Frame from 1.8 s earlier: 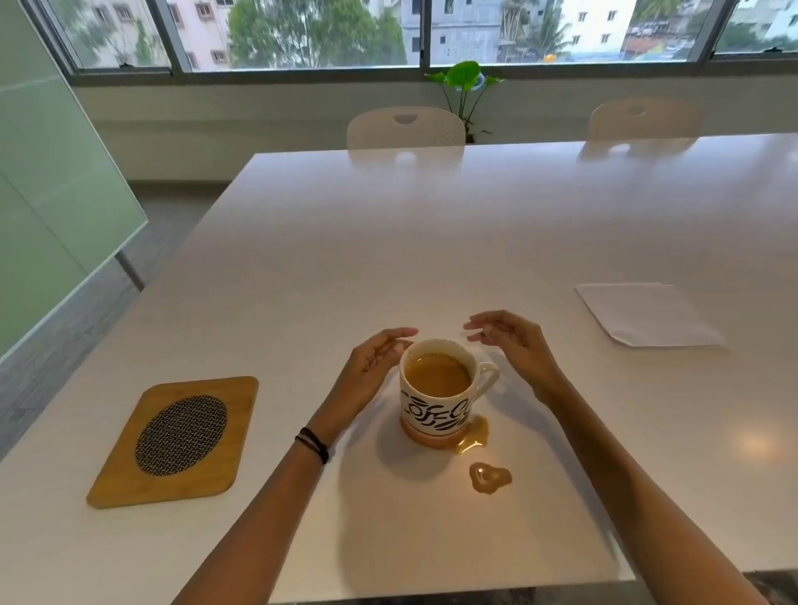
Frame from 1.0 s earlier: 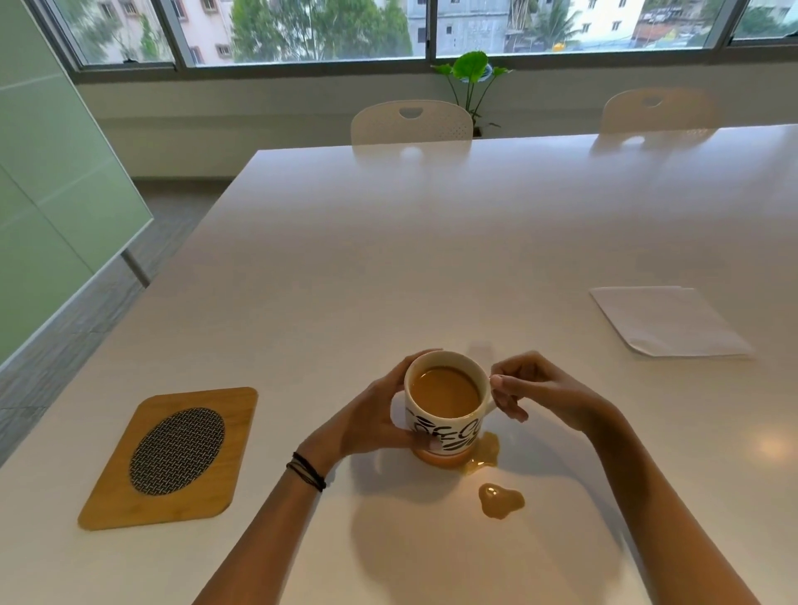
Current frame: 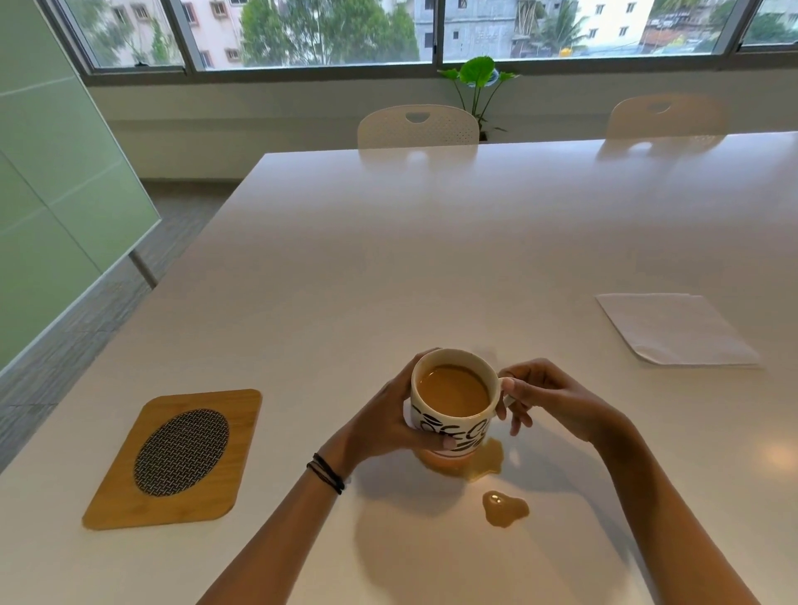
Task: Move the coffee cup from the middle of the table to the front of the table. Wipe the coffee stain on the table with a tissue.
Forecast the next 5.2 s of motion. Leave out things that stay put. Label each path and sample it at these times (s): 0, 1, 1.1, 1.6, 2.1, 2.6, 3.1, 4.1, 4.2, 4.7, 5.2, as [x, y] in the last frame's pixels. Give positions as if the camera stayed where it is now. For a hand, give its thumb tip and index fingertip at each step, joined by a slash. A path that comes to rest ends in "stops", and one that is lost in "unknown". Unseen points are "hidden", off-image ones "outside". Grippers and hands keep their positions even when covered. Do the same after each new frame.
white and orange coffee mug: [453, 407] [524, 309] [530, 301] [537, 279] [536, 273] [534, 276] [533, 288] stops
white paper tissue: [676, 329] [676, 329] [676, 329] [676, 329] [676, 329] [676, 329] [676, 329] [684, 325] [693, 324] [695, 301] [608, 298]
left hand: [463, 427]/[456, 346] [519, 335]/[525, 269] [522, 330]/[530, 266] [529, 309]/[535, 254] [528, 309]/[533, 256] [527, 306]/[526, 256] [476, 320]/[477, 298] [417, 360]/[416, 337] [417, 361]/[416, 338] [417, 357]/[420, 338] [428, 349]/[436, 334]
right hand: [500, 375]/[478, 396] [567, 290]/[552, 312] [572, 284]/[557, 303] [572, 265]/[559, 283] [571, 265]/[558, 279] [582, 271]/[564, 281] [650, 343]/[652, 327] [686, 334]/[672, 336] [701, 331]/[685, 327] [784, 323]/[766, 312] [701, 310]/[683, 297]

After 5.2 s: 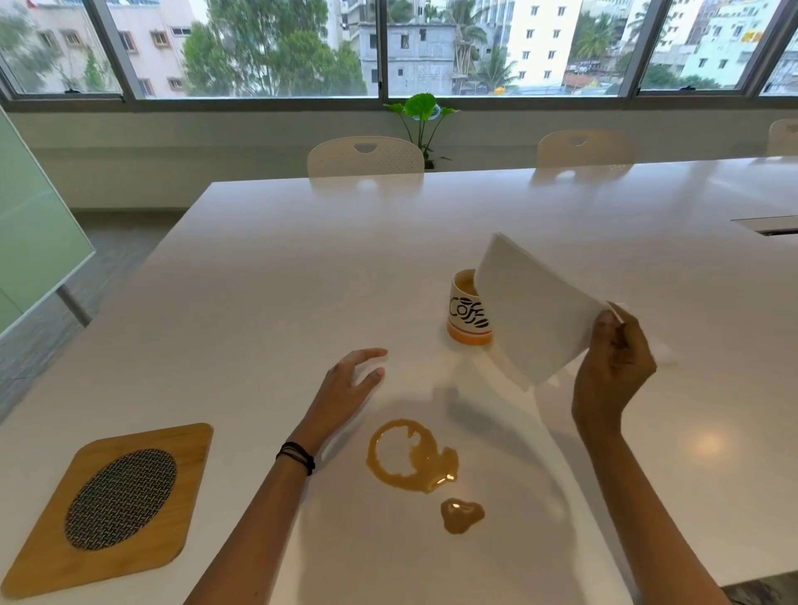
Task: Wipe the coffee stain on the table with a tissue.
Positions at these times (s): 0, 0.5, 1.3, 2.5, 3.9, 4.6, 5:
white paper tissue: [539, 308] [433, 347] [430, 355] [427, 477] [430, 494] [440, 478] [444, 497]
left hand: [382, 368]/[389, 352] [395, 354]/[387, 323] [372, 338]/[386, 328] [330, 331]/[362, 327] stops
right hand: [610, 314]/[595, 303] [499, 308]/[484, 298] [449, 354]/[445, 329] [450, 513]/[404, 483] [396, 577]/[383, 486] [431, 514]/[404, 482] [461, 507]/[440, 521]

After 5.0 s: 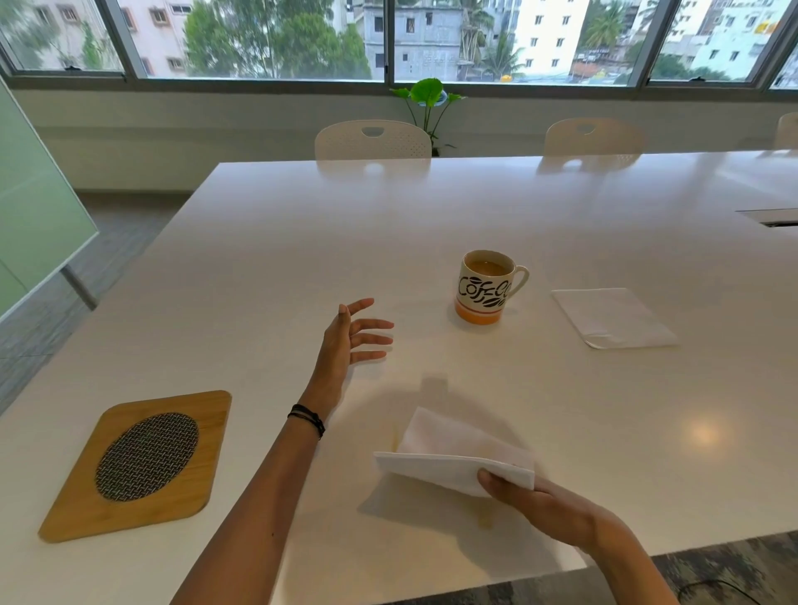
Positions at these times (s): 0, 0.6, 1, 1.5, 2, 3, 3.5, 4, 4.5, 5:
white paper tissue: [458, 454] [465, 402] [472, 362] [464, 364] [431, 363] [439, 348] [406, 403] [396, 433] [406, 405] [401, 455]
left hand: [344, 304]/[375, 302] [388, 321]/[431, 349] [394, 321]/[435, 333] [404, 338]/[435, 346] [396, 321]/[432, 331] [368, 306]/[398, 312] [368, 334]/[375, 325] [366, 345]/[369, 334] [370, 344]/[376, 336] [372, 343]/[379, 333]
right hand: [473, 464]/[453, 477] [528, 375]/[483, 373] [533, 350]/[499, 343] [495, 351]/[478, 328] [435, 410]/[422, 355] [450, 365]/[438, 342] [413, 415]/[384, 395] [396, 451]/[369, 431] [423, 422]/[395, 400] [406, 474]/[375, 455]

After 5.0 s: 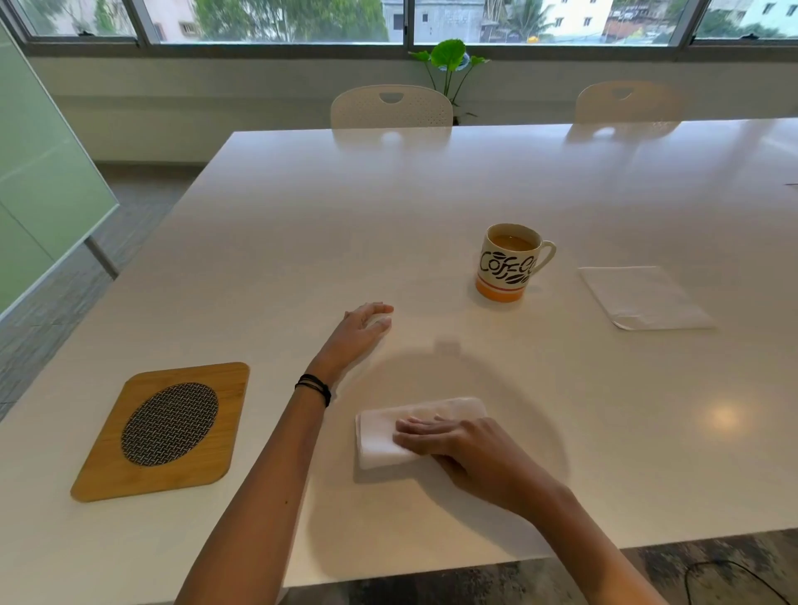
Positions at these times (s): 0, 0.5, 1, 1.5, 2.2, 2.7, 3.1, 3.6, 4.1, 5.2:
white paper tissue: [418, 432] [477, 422] [512, 403] [514, 434] [513, 442] [473, 469] [417, 483] [510, 366] [418, 456] [619, 362]
right hand: [423, 450]/[391, 431] [495, 431]/[462, 421] [505, 422]/[484, 394] [491, 454]/[476, 414] [493, 462]/[490, 425] [440, 526]/[448, 469] [364, 577]/[373, 499] [516, 392]/[517, 356] [413, 465]/[400, 438] [647, 353]/[612, 361]

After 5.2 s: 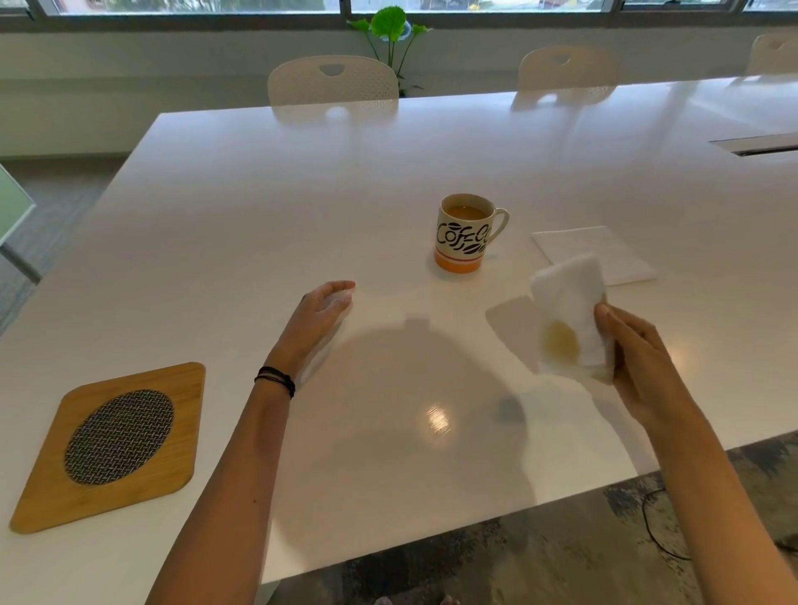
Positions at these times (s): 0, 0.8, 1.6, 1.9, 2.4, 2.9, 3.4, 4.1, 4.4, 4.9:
white paper tissue: [574, 318] [470, 332] [570, 394] [568, 430] [482, 533] [478, 359] [421, 425] [453, 299] [444, 303] [439, 306]
left hand: [350, 294]/[358, 283] [440, 310]/[448, 289] [389, 302]/[401, 292] [368, 301]/[376, 292] [357, 302]/[364, 290] [335, 299]/[340, 290] [361, 298]/[369, 287] [406, 287]/[430, 284] [415, 297]/[418, 276] [409, 295]/[408, 283]
right hand: [598, 307]/[568, 318] [476, 322]/[475, 301] [551, 407]/[516, 388] [547, 461]/[520, 423] outside/[424, 551] [498, 379]/[467, 360] [412, 431]/[385, 413] [454, 283]/[450, 259] [446, 288]/[441, 266] [444, 294]/[447, 265]

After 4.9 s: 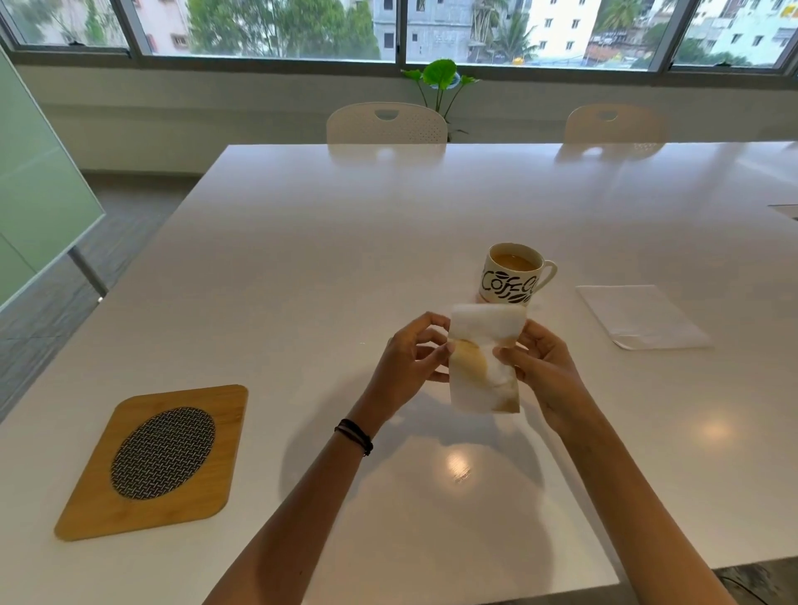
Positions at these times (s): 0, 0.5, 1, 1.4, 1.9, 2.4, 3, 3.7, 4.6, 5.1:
white and orange coffee mug: [511, 277] [511, 277] [511, 277] [511, 277] [512, 279] [515, 275] [524, 239] [517, 230] [520, 225] [516, 222]
white paper tissue: [485, 357] [478, 363] [491, 350] [555, 319] [590, 311] [587, 304] [546, 285] [533, 278] [494, 280] [527, 291]
left hand: [455, 343]/[456, 331] [442, 342]/[454, 338] [442, 309]/[453, 312] [508, 308]/[485, 255] [527, 297]/[503, 248] [531, 290]/[509, 246] [539, 254]/[514, 209] [533, 243]/[507, 199] [534, 236]/[507, 191] [531, 236]/[506, 189]
right hand: [490, 345]/[496, 317] [507, 346]/[501, 315] [494, 353]/[501, 314] [559, 326]/[556, 314] [588, 316]/[582, 306] [582, 306]/[589, 302] [535, 282]/[539, 278] [526, 274]/[528, 268] [491, 265]/[490, 253] [524, 295]/[515, 283]

